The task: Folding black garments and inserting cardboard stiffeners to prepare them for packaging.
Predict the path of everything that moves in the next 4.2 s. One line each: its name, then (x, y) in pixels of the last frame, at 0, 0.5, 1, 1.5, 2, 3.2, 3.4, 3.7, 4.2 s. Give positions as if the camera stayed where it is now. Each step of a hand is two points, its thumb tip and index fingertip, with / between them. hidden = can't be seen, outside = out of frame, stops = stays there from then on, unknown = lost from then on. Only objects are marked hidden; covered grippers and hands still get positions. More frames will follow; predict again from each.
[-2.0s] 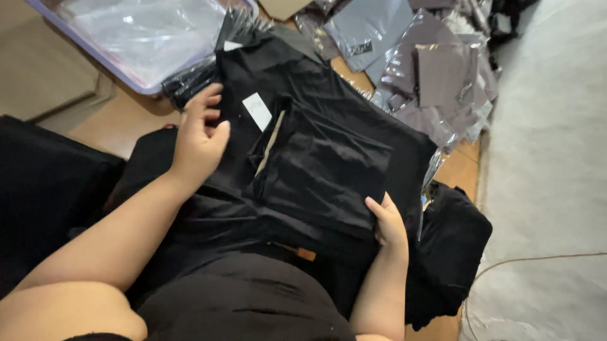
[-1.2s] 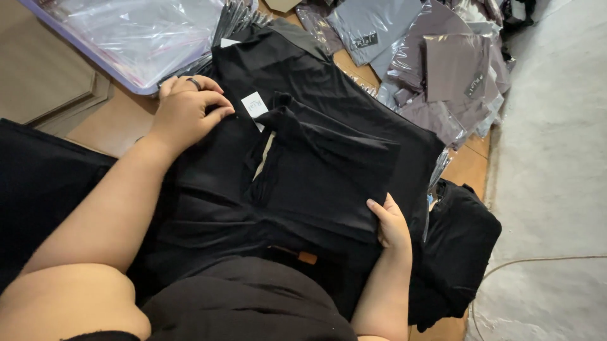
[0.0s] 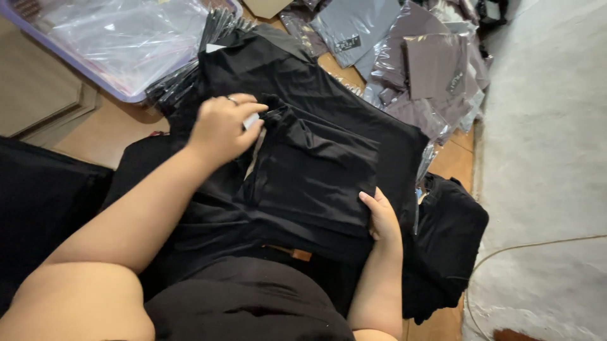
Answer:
folded black garment with hang tag: (315, 172) (313, 173) (317, 168) (314, 166) (312, 168) (312, 160) stops
left hand: (258, 124)/(260, 109) (287, 118)/(283, 108) (287, 119)/(285, 98) (286, 106)/(282, 102) (294, 119)/(301, 90) (244, 144)/(244, 121) (221, 124)/(220, 85) (249, 138)/(242, 96) (239, 148)/(233, 111)
right hand: (362, 194)/(361, 184) (380, 153)/(378, 142) (380, 142)/(378, 140) (372, 139)/(372, 139) (367, 138)/(370, 140) (370, 194)/(372, 191) (366, 192)/(369, 190) (364, 189)/(368, 189) (372, 191)/(374, 186)

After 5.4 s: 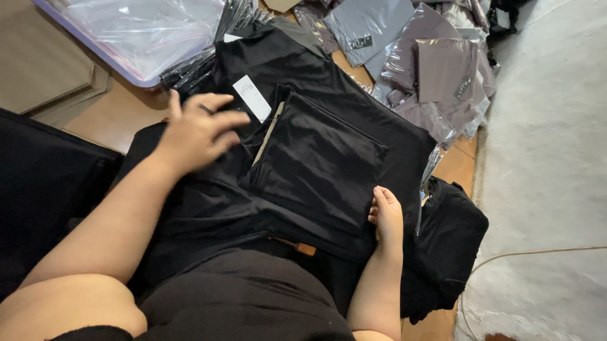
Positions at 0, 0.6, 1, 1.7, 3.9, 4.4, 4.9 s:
folded black garment with hang tag: (320, 158) (320, 158) (323, 165) (324, 178) hidden hidden hidden
left hand: (230, 136)/(241, 120) (191, 102)/(200, 96) (283, 228)/(296, 228) (271, 147)/(278, 144) unknown
right hand: (378, 190)/(373, 190) (379, 191)/(374, 190) (364, 196)/(368, 181) (379, 214)/(381, 199) (367, 196)/(358, 180) (383, 201)/(379, 187) (380, 196)/(401, 181)

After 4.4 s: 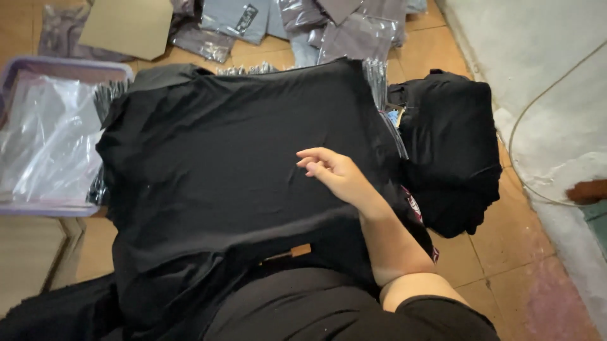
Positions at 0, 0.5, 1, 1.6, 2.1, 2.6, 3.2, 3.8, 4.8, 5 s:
right hand: (311, 164)/(302, 153) (324, 152)/(332, 124) (354, 86)/(369, 71) (330, 67)/(349, 46) (297, 91)/(308, 66) (296, 91)/(306, 67) (299, 88)/(308, 63) (283, 81)/(293, 49) (281, 167)/(269, 145) (286, 166)/(274, 146)

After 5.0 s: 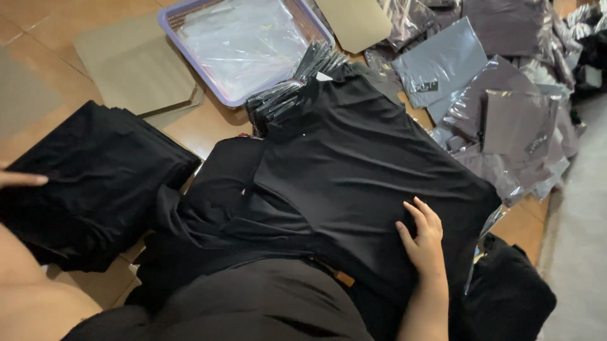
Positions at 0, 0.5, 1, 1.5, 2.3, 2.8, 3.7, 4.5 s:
folded black garment with hang tag: (127, 176) (210, 173) (306, 170) (358, 196) (368, 194) stops
right hand: (398, 223)/(405, 203) (396, 221)/(399, 201) (428, 226)/(401, 198) (409, 228)/(425, 219) (309, 213)/(308, 204) (311, 221)/(334, 203) (292, 199)/(296, 187) (327, 183)/(337, 158)

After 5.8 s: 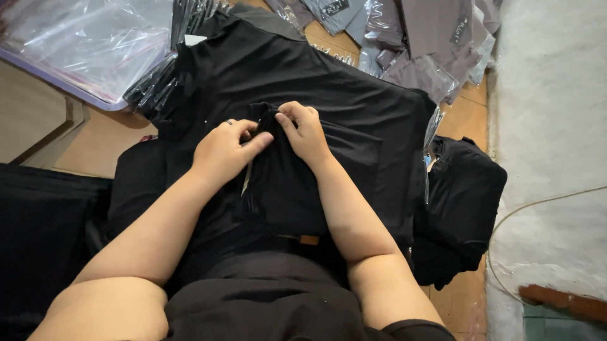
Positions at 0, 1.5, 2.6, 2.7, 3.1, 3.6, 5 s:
left hand: (264, 140)/(255, 138) (242, 166)/(239, 153) (224, 142)/(220, 142) (209, 137)/(208, 134) (237, 156)/(231, 155) (219, 153)/(213, 148) (249, 187)/(234, 190)
right hand: (277, 114)/(278, 114) (268, 110)/(271, 111) stops

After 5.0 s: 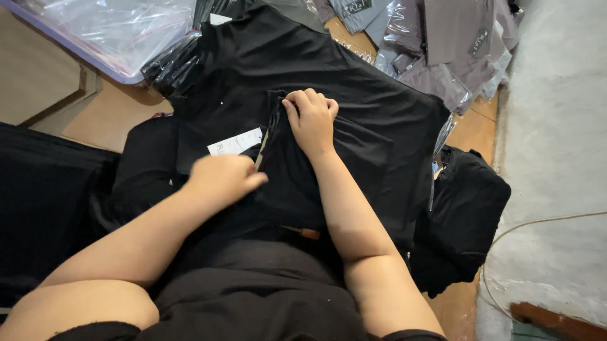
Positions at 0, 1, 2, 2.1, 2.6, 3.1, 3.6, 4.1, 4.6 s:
folded black garment with hang tag: (322, 168) (321, 167) (321, 165) (319, 166) (321, 162) (320, 161) (147, 92) outside outside
left hand: (260, 177)/(244, 178) (301, 171)/(296, 156) (262, 144)/(256, 145) (267, 145)/(259, 142) (281, 136)/(274, 128) (277, 140)/(275, 132) (63, 125)/(43, 102) outside outside
right hand: (284, 100)/(288, 101) (282, 103)/(287, 100) (292, 162)/(288, 150) (289, 163)/(286, 150) (291, 157)/(291, 140) (292, 160)/(291, 155) (323, 184)/(310, 172) (288, 190)/(274, 179) (278, 192)/(265, 179)

